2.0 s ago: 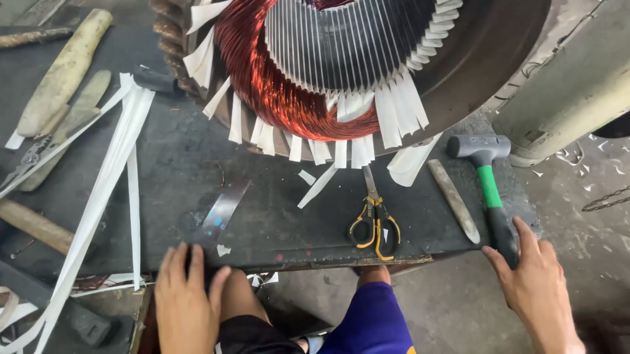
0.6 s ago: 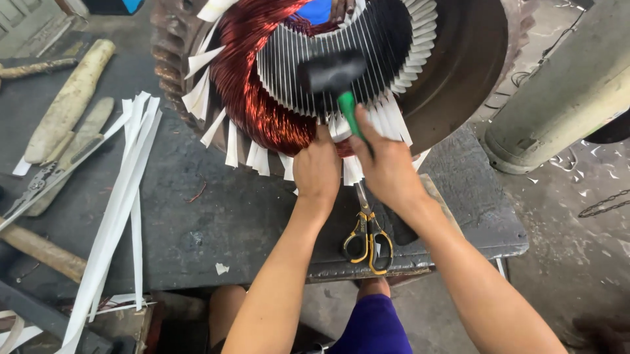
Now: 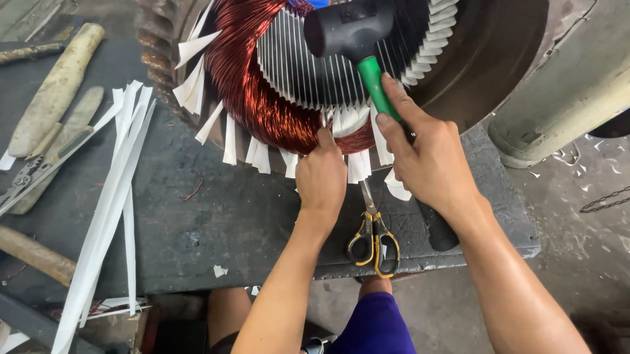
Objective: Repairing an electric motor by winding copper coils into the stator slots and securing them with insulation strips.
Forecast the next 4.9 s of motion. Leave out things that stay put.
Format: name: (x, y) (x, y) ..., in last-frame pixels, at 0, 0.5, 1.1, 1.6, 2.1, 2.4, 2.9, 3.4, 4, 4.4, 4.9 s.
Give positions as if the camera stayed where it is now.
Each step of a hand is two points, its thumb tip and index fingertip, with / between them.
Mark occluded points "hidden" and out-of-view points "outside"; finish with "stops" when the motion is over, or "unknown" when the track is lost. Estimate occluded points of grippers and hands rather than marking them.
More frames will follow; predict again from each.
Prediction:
black mallet with green handle: (379, 96) (382, 88) (353, 125) (349, 136) (369, 113) (353, 132) (375, 89) (352, 132) (371, 113) (368, 126) (368, 126)
flat glossy dark red strip: (324, 96) (322, 94) (324, 111) (326, 126) (323, 104) (327, 121) (321, 93) (324, 118) (323, 103) (322, 111) (326, 116)
left hand: (329, 148)/(324, 138) (324, 148)/(326, 135) (332, 150)/(330, 136) (331, 162)/(331, 155) (330, 154)/(329, 143) (334, 161)/(334, 153) (322, 158)/(328, 143) (328, 153)/(329, 143) (325, 156)/(328, 142) (327, 153)/(328, 148) (337, 177)/(335, 165)
right hand: (389, 118)/(382, 82) (386, 113)/(387, 70) (360, 147)/(354, 118) (358, 155)/(350, 131) (379, 134)/(367, 105) (356, 157)/(348, 126) (407, 132)/(375, 83) (357, 154)/(349, 120) (379, 133)/(371, 96) (373, 139)/(360, 115) (373, 141)/(361, 116)

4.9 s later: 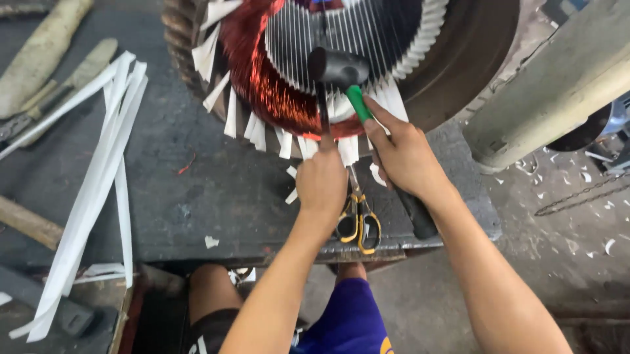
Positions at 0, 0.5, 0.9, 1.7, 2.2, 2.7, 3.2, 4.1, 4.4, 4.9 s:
black mallet with green handle: (363, 112) (356, 109) (354, 118) (354, 123) (482, 222) (471, 227) (377, 100) (460, 228) (465, 205) (459, 205)
flat glossy dark red strip: (323, 103) (324, 101) (325, 105) (320, 110) (228, 198) (335, 96) (329, 79) (256, 205) (262, 196) (262, 196)
left hand: (330, 160)/(329, 149) (325, 143)/(323, 134) (323, 138)/(321, 131) (312, 148)/(318, 137) (198, 237)/(190, 257) (315, 138)/(311, 139) (320, 123)/(321, 120) (232, 239)/(222, 246) (244, 181)/(227, 176) (343, 140)/(336, 106)
right hand: (369, 124)/(359, 102) (360, 121)/(356, 105) (355, 131)/(351, 112) (362, 137)/(357, 114) (468, 242)/(490, 213) (467, 241)/(474, 217) (382, 129)/(381, 85) (469, 253)/(465, 220) (455, 210)/(468, 197) (472, 189)/(471, 189)

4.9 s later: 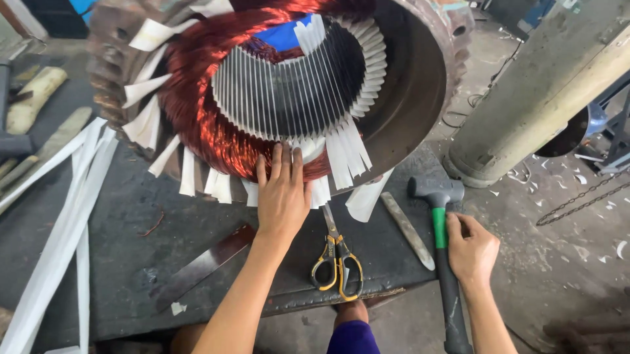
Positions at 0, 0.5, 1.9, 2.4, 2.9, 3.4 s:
left hand: (310, 182)/(297, 151) (309, 180)/(298, 160) outside unknown

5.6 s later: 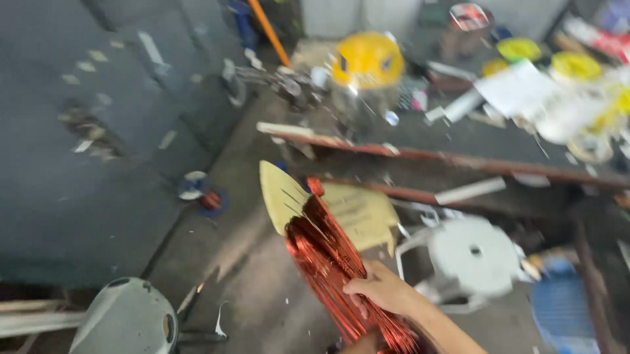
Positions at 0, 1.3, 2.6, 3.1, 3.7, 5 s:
bundle of copper wire coils: (340, 270) outside outside outside stops
right hand: (347, 288)/(350, 292) outside unknown

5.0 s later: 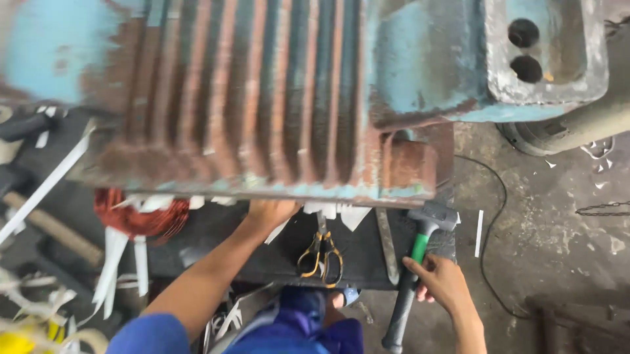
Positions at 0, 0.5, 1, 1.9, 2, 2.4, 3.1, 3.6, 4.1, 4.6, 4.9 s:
rounded white insulation sheet: (354, 216) (354, 216) (342, 206) (360, 246) (347, 268) (292, 248) (349, 161) (346, 146) (341, 139) (336, 132) (334, 127)
left hand: (300, 184)/(287, 194) (300, 188)/(293, 158) (293, 183)/(286, 162) (284, 192)/(283, 177) (282, 201)/(284, 192) (310, 217)/(326, 217) (305, 175)/(307, 163) (312, 184)/(316, 166) (310, 187)/(315, 170) (317, 184)/(319, 164) (316, 185)/(320, 169)
right hand: (403, 259)/(426, 281) (337, 229)/(353, 224) (350, 205)/(355, 207) (355, 277)/(372, 274) (339, 297)/(349, 295) (308, 305)/(312, 282) (351, 173)/(369, 172) (347, 147)/(359, 140) (370, 127)/(372, 134) (362, 131)/(365, 127) (330, 137)/(347, 119)

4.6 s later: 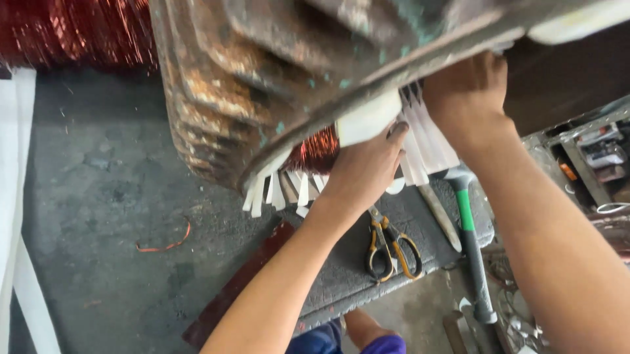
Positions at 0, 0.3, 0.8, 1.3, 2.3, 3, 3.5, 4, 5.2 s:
rounded white insulation sheet: (437, 72) (434, 66) (431, 61) (431, 61) (431, 61) (431, 61) (431, 61) hidden hidden
rounded white insulation sheet: (396, 185) (396, 185) (395, 187) (531, 237) (428, 188) (430, 182) (427, 117) (432, 142) hidden
left hand: (402, 152)/(402, 125) (400, 155)/(403, 131) (397, 150)/(401, 136) (461, 162)/(449, 162) (436, 144)/(427, 115) (428, 143)/(427, 123) (412, 126)/(398, 105) (403, 156)/(428, 103) (391, 156)/(407, 121)
right hand: (452, 73)/(444, 73) (424, 83)/(441, 58) (381, 192)/(403, 195) (470, 325)/(467, 347) (485, 282)/(445, 225) (457, 253)/(426, 230) (470, 202)/(438, 148) (462, 153)/(431, 131) (382, 65)/(390, 81)

